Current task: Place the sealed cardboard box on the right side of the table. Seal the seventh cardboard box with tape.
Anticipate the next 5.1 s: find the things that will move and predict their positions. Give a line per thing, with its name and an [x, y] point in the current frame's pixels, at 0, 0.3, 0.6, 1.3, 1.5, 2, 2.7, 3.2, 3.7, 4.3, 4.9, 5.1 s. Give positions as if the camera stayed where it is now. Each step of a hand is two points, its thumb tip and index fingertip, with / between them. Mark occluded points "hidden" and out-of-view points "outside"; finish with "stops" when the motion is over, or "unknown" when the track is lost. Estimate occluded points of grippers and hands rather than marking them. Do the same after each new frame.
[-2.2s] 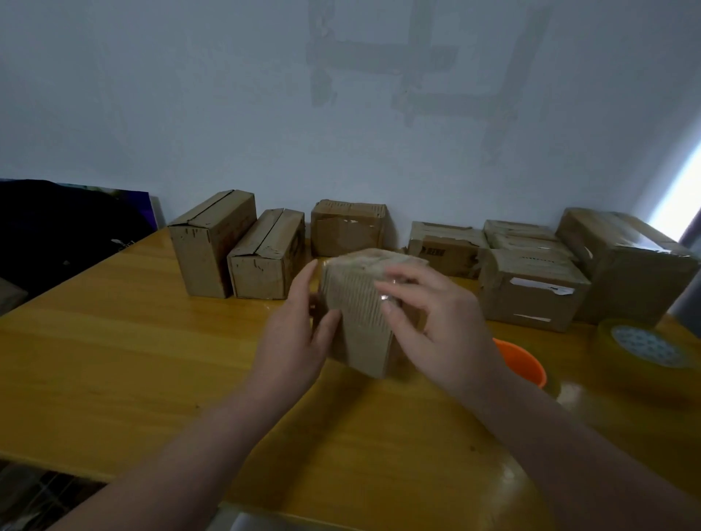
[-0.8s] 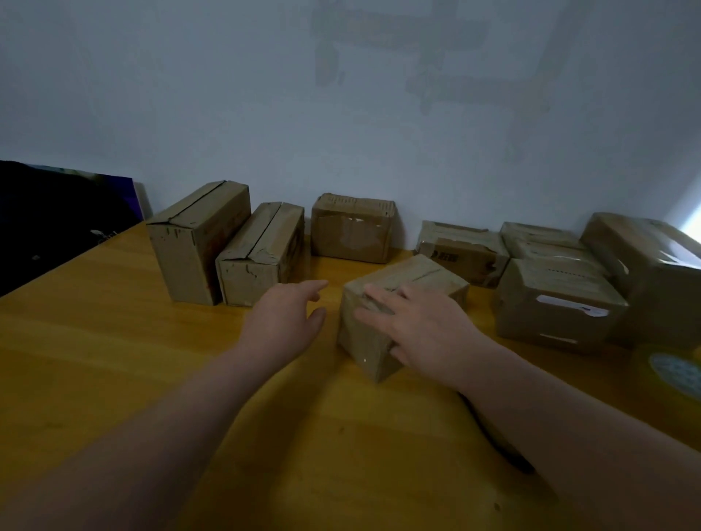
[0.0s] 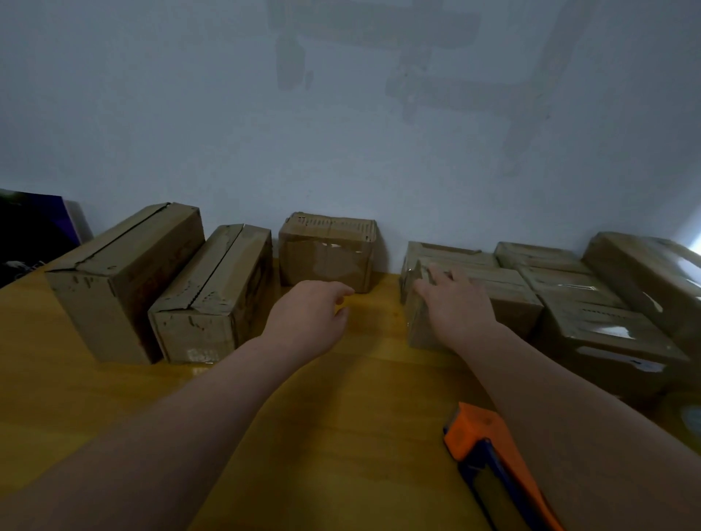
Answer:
cardboard box with red and white label: [328, 252] [328, 252] [333, 251] [327, 258] [322, 287] [349, 461] [369, 475] [383, 496] [383, 507] [378, 510] stops
orange and blue tape dispenser: [502, 473] [502, 473] [502, 473] [502, 473] [502, 473] [502, 473] [527, 451] [522, 338] [439, 346] [447, 349] [439, 361] [463, 362]
left hand: [350, 297]/[356, 272] [329, 266]/[335, 248] [301, 245]/[306, 232] [290, 247]/[270, 210] [291, 230]/[272, 204] [310, 390]/[316, 349] [372, 447]/[360, 370] [388, 521]/[381, 384] [389, 518]/[371, 377] [316, 333]/[331, 370] [290, 368]/[301, 374] [258, 374]/[259, 386]
right hand: [426, 302]/[412, 280] [389, 276]/[399, 247] [356, 256]/[360, 222] [341, 276]/[350, 229] [336, 310]/[343, 220] [362, 511]/[384, 351] [506, 504]/[524, 423] [599, 372]/[613, 278] [464, 399]/[443, 296] [471, 405]/[442, 302] [447, 422]/[392, 311] [475, 421]/[396, 318]

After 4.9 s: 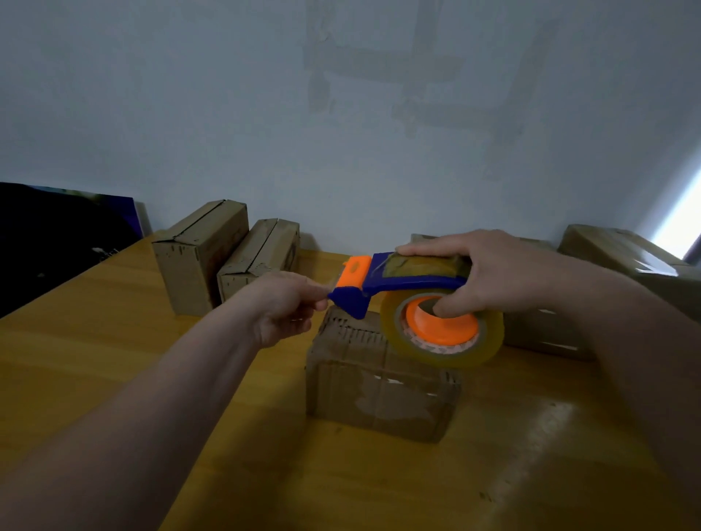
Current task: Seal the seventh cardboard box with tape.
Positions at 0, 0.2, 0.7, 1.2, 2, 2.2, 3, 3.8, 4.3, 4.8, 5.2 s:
cardboard box with red and white label: [382, 378] [382, 378] [382, 378] [381, 380] [375, 383] [375, 381] [389, 384] [396, 381] [342, 367] [351, 368] [343, 363]
orange and blue tape dispenser: [427, 307] [446, 308] [429, 313] [433, 314] [430, 312] [428, 311] [406, 307] [471, 329] [407, 319] [451, 347] [449, 361]
left hand: [326, 295]/[333, 297] [304, 301]/[306, 305] [302, 311]/[297, 322] [318, 330]/[314, 347] [340, 341]/[346, 340] [343, 342]/[342, 340] [366, 349]/[359, 322] [430, 393]/[418, 317] [362, 365]/[365, 306] [368, 362]/[356, 299] [419, 380]/[379, 301]
right hand: [420, 307]/[389, 243] [435, 306]/[392, 251] [401, 299]/[355, 270] [395, 293]/[349, 274] [397, 297]/[351, 277] [397, 299]/[351, 276] [395, 291]/[384, 258] [500, 327]/[469, 286] [419, 310]/[398, 266] [481, 354]/[456, 306] [481, 375]/[462, 319]

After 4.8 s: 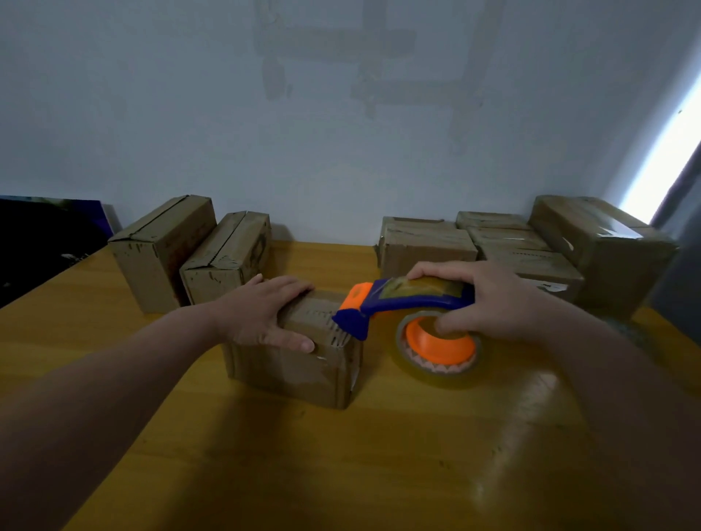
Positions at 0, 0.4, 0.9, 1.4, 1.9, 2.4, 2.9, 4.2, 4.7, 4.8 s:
cardboard box with red and white label: [294, 348] [288, 344] [291, 333] [298, 335] [295, 332] [295, 328] [294, 328] [328, 324] [322, 324] [329, 324]
orange and blue tape dispenser: [424, 325] [420, 341] [397, 353] [455, 403] [410, 378] [404, 360] [435, 364] [435, 336] [439, 340] [439, 342]
left hand: [314, 342]/[316, 283] [369, 356]/[336, 284] [339, 343]/[355, 301] [336, 344]/[348, 291] [350, 311]/[355, 283] [344, 314]/[354, 281] [344, 315]/[351, 289] [339, 350]/[361, 292] [301, 344]/[355, 299] [298, 336]/[354, 296]
right hand: [428, 326]/[401, 281] [430, 347]/[407, 293] [397, 367]/[389, 302] [460, 420]/[451, 348] [391, 364]/[374, 321] [394, 342]/[397, 341] [416, 338]/[418, 319] [420, 331]/[462, 290] [435, 362]/[458, 306] [433, 366]/[457, 309]

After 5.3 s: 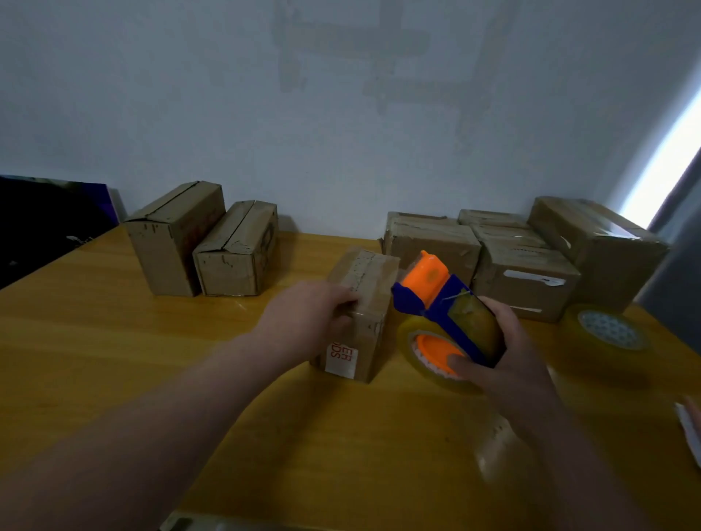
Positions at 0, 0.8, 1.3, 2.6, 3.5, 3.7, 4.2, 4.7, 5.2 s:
orange and blue tape dispenser: [449, 323] [432, 328] [486, 337] [446, 360] [448, 362] [440, 362] [433, 367] [479, 390] [428, 378]
left hand: [353, 307]/[366, 285] [344, 280]/[344, 292] [301, 280]/[299, 296] [307, 286]/[322, 287] [416, 352]/[396, 295] [411, 341]/[397, 296] [357, 303]/[371, 297] [369, 299]/[373, 298] [366, 297]/[368, 286]
right hand: [442, 359]/[467, 298] [445, 366]/[441, 278] [497, 362]/[465, 287] [457, 384]/[438, 314] [456, 385]/[439, 314] [443, 383]/[431, 312] [429, 386]/[426, 309] [464, 401]/[447, 325] [409, 371]/[397, 319]

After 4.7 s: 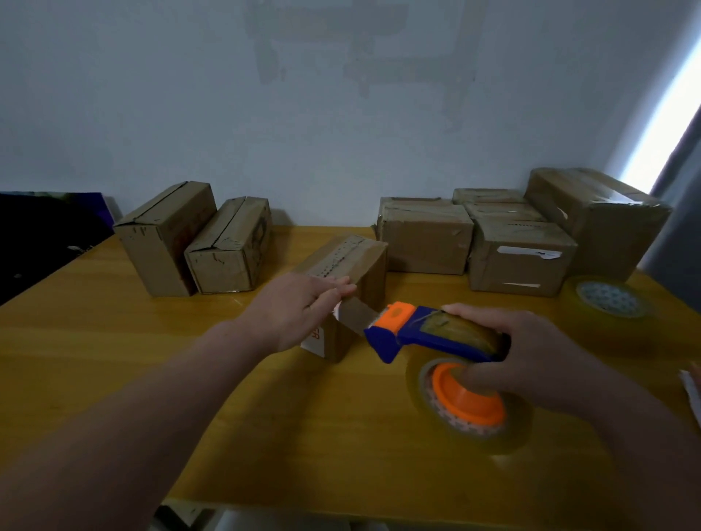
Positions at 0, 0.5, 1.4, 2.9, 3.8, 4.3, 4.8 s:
cardboard box with red and white label: [341, 296] [343, 293] [340, 294] [310, 297] [320, 344] stops
orange and blue tape dispenser: [455, 367] [408, 360] [437, 362] [472, 326] stops
left hand: [347, 284]/[358, 284] [351, 283]/[354, 273] [351, 276]/[355, 271] [306, 199]/[323, 209] [336, 279]/[349, 280] [332, 289]/[347, 289] [326, 288]/[346, 291]
right hand: [449, 379]/[430, 305] [396, 354]/[384, 303] [412, 341]/[417, 325] [373, 271]/[374, 228] [401, 305]/[403, 289] [355, 320]/[357, 283] [359, 276]/[381, 251]

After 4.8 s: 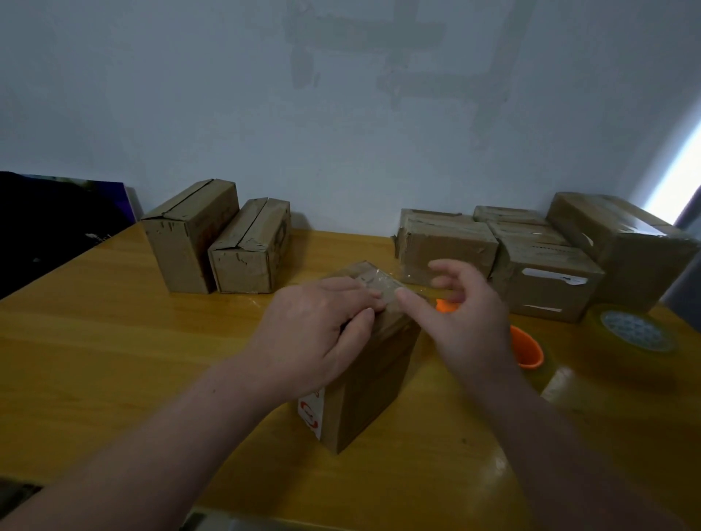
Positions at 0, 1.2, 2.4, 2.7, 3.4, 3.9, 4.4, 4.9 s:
cardboard box with red and white label: [354, 357] [351, 352] [347, 312] [365, 334] [373, 341] stops
left hand: [372, 302]/[385, 305] [371, 292]/[365, 258] [337, 257]/[346, 209] [331, 323]/[342, 300] [341, 346]/[345, 347] [328, 299]/[351, 316] [315, 300]/[352, 319] [308, 296]/[352, 320]
right hand: [398, 290]/[419, 266] [370, 274]/[368, 258] [383, 244]/[393, 217] [349, 310]/[344, 284] [365, 404]/[358, 321] [373, 418]/[354, 332] [383, 434]/[351, 363] [364, 409]/[338, 328]

